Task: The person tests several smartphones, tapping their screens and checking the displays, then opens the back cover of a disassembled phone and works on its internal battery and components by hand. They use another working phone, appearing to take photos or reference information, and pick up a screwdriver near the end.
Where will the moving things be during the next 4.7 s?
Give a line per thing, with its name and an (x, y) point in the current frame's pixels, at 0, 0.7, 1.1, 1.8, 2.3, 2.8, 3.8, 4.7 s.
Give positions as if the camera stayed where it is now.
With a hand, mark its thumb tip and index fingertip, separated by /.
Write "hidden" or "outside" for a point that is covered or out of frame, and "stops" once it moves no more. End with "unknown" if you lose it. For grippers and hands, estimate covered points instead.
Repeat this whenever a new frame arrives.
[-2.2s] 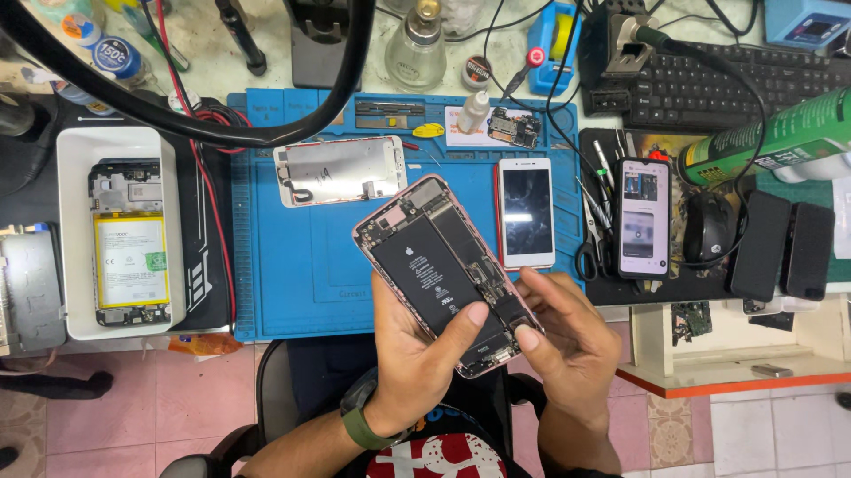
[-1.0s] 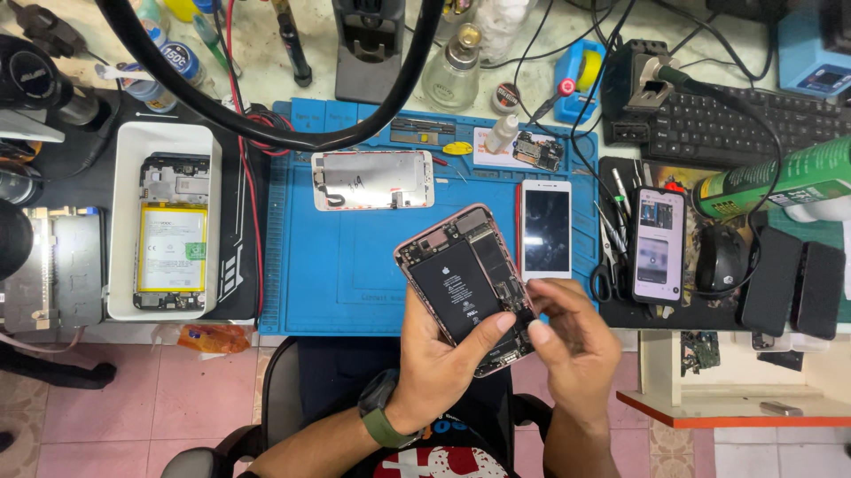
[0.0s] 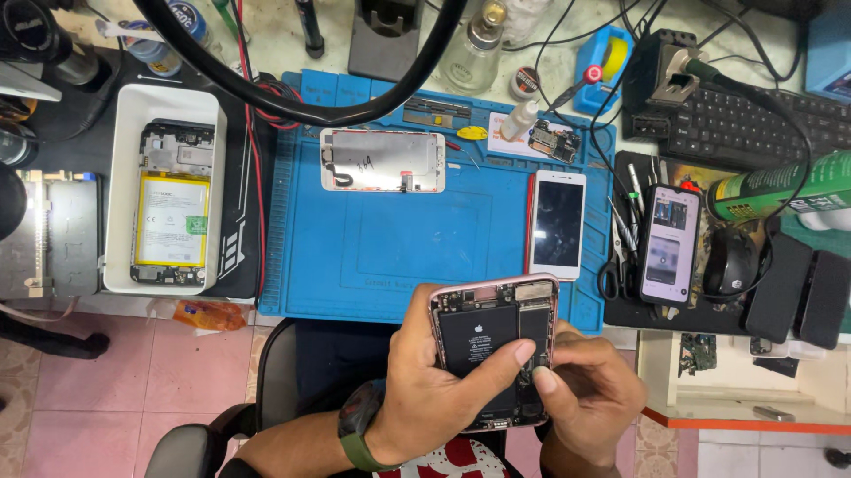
opened pink iPhone body with exposed battery: (495, 353) (499, 352) (499, 352) (498, 365) (500, 365) (499, 371) stops
left hand: (521, 347)/(490, 296) (524, 349)/(496, 301) (524, 349)/(497, 302) (528, 362)/(501, 302) (529, 364)/(504, 300) (528, 371)/(502, 309) (524, 373)/(500, 304) (520, 370)/(498, 307)
right hand: (540, 371)/(551, 354) (540, 368)/(550, 352) (539, 368)/(549, 353) (563, 331)/(553, 297) (566, 345)/(558, 301) (569, 343)/(554, 305) (544, 342)/(544, 308) (555, 351)/(541, 303)

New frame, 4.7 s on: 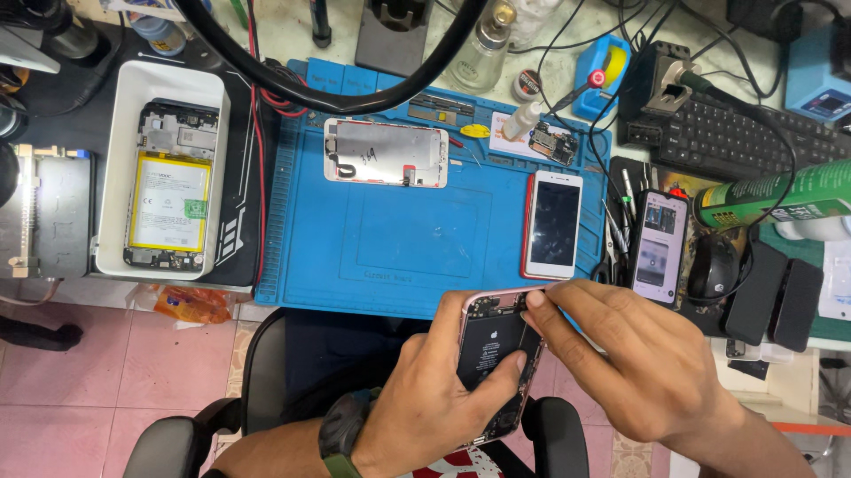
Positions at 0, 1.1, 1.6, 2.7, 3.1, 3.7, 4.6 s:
opened pink iPhone body with exposed battery: (496, 362) (489, 365) (484, 364) (481, 371) (476, 375) (476, 374) (468, 371)
left hand: (519, 361)/(499, 300) (514, 362)/(498, 298) (506, 357)/(495, 300) (507, 352)/(477, 296) (503, 361)/(477, 301) (505, 361)/(478, 299) (495, 351)/(468, 297)
right hand: (555, 343)/(544, 295) (528, 320)/(537, 296) (524, 315)/(526, 288) (532, 331)/(541, 299) (539, 345)/(541, 311) (518, 339)/(529, 301) (514, 321)/(518, 296)

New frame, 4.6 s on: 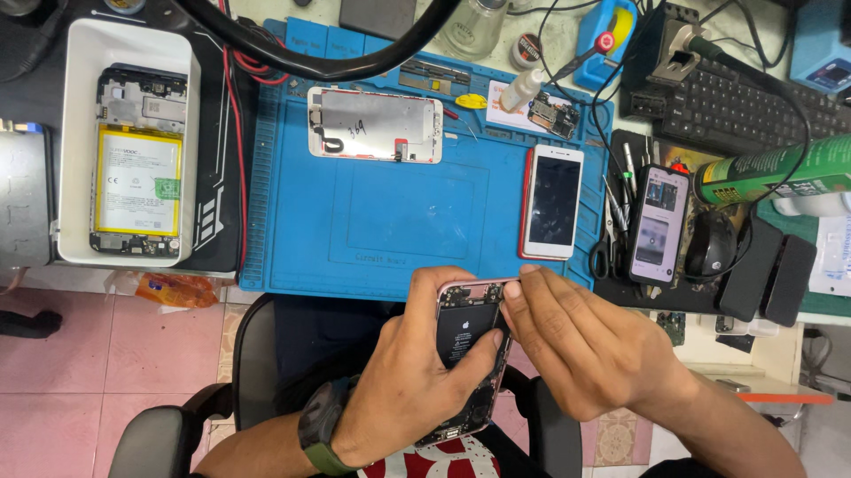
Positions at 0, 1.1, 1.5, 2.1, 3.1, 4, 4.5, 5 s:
opened pink iPhone body with exposed battery: (468, 356) (490, 334) (513, 382) (536, 396) (474, 339) (440, 285) (412, 254) (412, 256)
left hand: (496, 334)/(466, 279) (474, 275)/(469, 241) (500, 308)/(500, 286) (513, 289)/(515, 288) (450, 250)/(460, 234) (402, 230)/(406, 202) (368, 235)/(359, 218) (364, 231)/(355, 221)
right hand: (515, 303)/(521, 278) (530, 361)/(520, 301) (572, 415)/(562, 346) (628, 457)/(593, 361) (514, 369)/(502, 304) (483, 284)/(462, 253) (599, 252)/(609, 233) (605, 271)/(658, 249)

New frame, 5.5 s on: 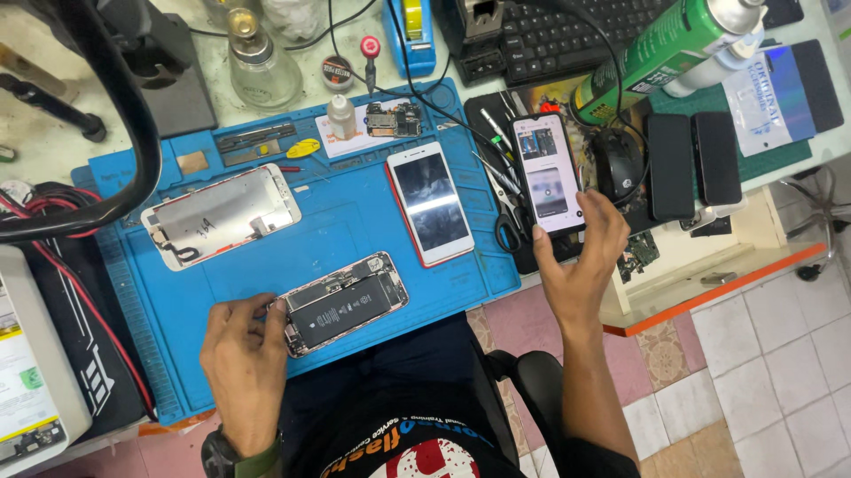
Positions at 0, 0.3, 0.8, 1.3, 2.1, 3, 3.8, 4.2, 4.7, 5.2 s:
opened pink iPhone body with exposed battery: (339, 303) (341, 304) (340, 303) (339, 300) (336, 299) (333, 297) (330, 300) (335, 299) (345, 291) (350, 287)
black smartphone with lit screen showing photos: (548, 174) (548, 175) (561, 189) (545, 175) (550, 177) (668, 147) (729, 154) (730, 134) (729, 141) (729, 141)
left hand: (278, 305)/(269, 295) (281, 305)/(271, 296) (282, 306)/(269, 296) (285, 307)/(268, 294) (281, 309)/(267, 291) (280, 305)/(265, 288) (275, 306)/(261, 291) (278, 308)/(265, 292) (289, 299)/(274, 284) (296, 294)/(283, 277)
right hand: (536, 229)/(580, 193) (529, 217)/(591, 171) (523, 226)/(609, 206) (487, 219)/(554, 206) (509, 225)/(622, 209) (636, 180)/(719, 134) (690, 181)/(776, 144) (694, 161)/(763, 116) (720, 114)/(819, 59) (699, 26)/outside

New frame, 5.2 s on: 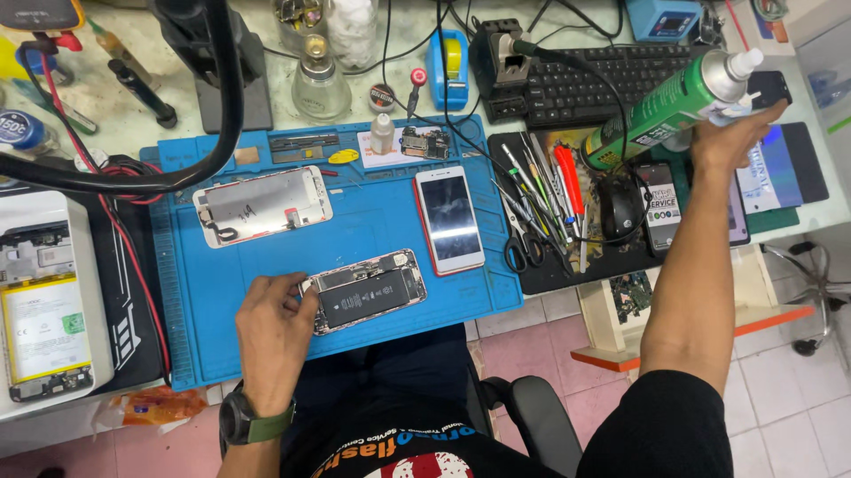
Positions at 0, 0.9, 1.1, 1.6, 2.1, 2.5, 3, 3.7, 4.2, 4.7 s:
small brush with black head and yellow handle: hidden hidden hidden hidden hidden (583, 264) (670, 171) (380, 49) stops
left hand: (313, 290)/(303, 273) (321, 292)/(310, 276) (325, 296)/(311, 277) (321, 296)/(312, 276) (319, 295)/(311, 276) (319, 294)/(310, 274) (323, 291)/(315, 274) (329, 287)/(322, 271) stops
right hand: (698, 101)/(808, 85) (583, 194)/(583, 188) (584, 192)/(589, 177) (543, 201)/(546, 192) (565, 220)/(568, 216) (572, 261)/(581, 255) (661, 168)/(675, 164) (390, 83)/(340, 38) (385, 82)/(333, 42) (382, 71)/(333, 44)

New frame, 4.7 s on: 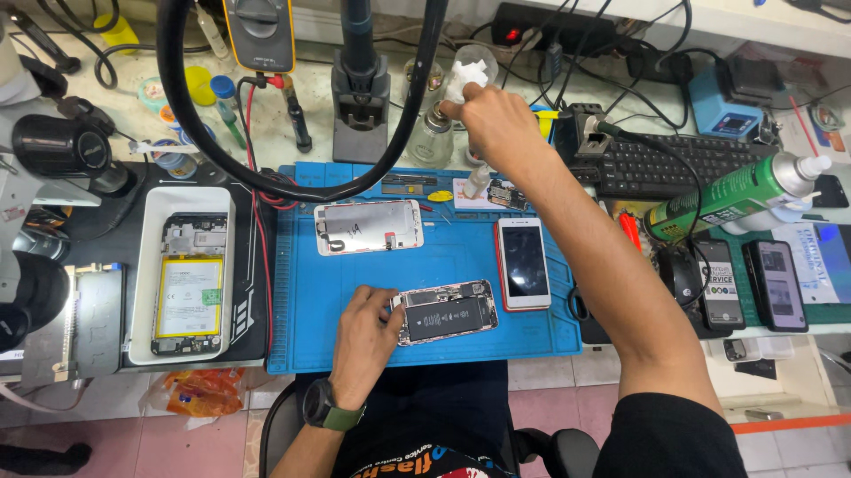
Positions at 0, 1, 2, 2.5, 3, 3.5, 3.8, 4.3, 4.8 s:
small brush with black head and yellow handle: (481, 112) (485, 94) (483, 103) (468, 174) (452, 247) (436, 321) (424, 329) (417, 338) (423, 342)
left hand: (401, 309)/(397, 291) (400, 308)/(397, 291) (400, 306)/(396, 292) (400, 308)/(393, 295) (384, 304)/(380, 295) (398, 305)/(388, 300) stops
right hand: (479, 131)/(443, 105) (484, 111)/(447, 88) (484, 122)/(455, 91) (632, 280)/(615, 243) outside/(740, 475) (448, 354)/(439, 310) (430, 353)/(425, 319) (419, 358)/(416, 326) (432, 364)/(427, 327)

